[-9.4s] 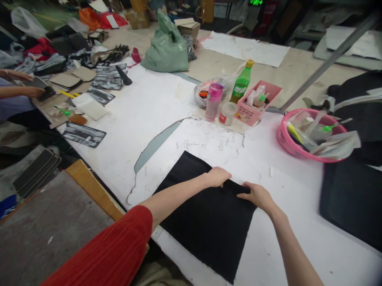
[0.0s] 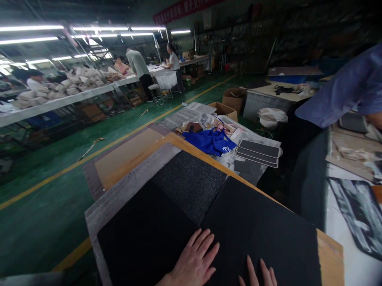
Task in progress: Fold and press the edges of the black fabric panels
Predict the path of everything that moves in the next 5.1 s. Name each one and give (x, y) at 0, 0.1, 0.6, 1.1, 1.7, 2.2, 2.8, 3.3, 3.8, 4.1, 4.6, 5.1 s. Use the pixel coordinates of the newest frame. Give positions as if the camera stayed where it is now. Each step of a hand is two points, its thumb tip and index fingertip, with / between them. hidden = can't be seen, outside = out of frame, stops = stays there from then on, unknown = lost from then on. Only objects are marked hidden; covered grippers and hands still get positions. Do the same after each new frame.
black fabric panel with speckled grey section: (160, 221) (160, 221) (160, 221) (160, 221) (160, 221) (157, 179) (159, 184) (162, 178) (163, 182) (161, 184) (160, 190) (159, 198)
left hand: (216, 271)/(220, 246) (215, 270)/(219, 246) outside/(212, 275) (183, 265)/(187, 262) (161, 171)/(166, 170) (184, 160)/(194, 153) (177, 156)/(175, 156) (175, 154)/(178, 155) (172, 162)/(176, 160) (170, 161)/(173, 163) (163, 171)/(165, 171) (159, 179)/(154, 179)

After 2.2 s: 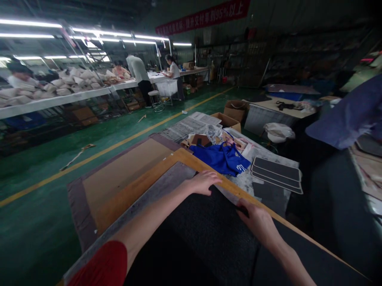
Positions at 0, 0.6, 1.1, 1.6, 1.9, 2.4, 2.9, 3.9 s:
black fabric panel with speckled grey section: (197, 250) (194, 256) (197, 245) (195, 246) (193, 253) (187, 257) (184, 266) (185, 266)
left hand: (210, 193)/(222, 184) (200, 187)/(196, 186) (199, 186)/(200, 184) (196, 197)/(197, 191) (193, 196)/(193, 195) (185, 211)/(183, 207) (178, 222)/(171, 220) (175, 231)/(172, 220)
right hand: (241, 211)/(239, 210) (254, 219)/(253, 219) (250, 227)/(251, 231) (247, 238)/(250, 239) (246, 240)/(243, 238) (239, 256)/(237, 256) (233, 282)/(234, 279) outside

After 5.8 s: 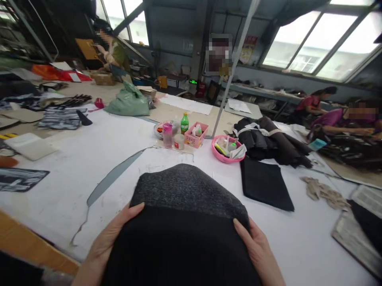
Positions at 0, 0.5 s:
black fabric panel with speckled grey section: (182, 230) (216, 241)
right hand: (235, 222)/(231, 208) (246, 250)/(242, 245)

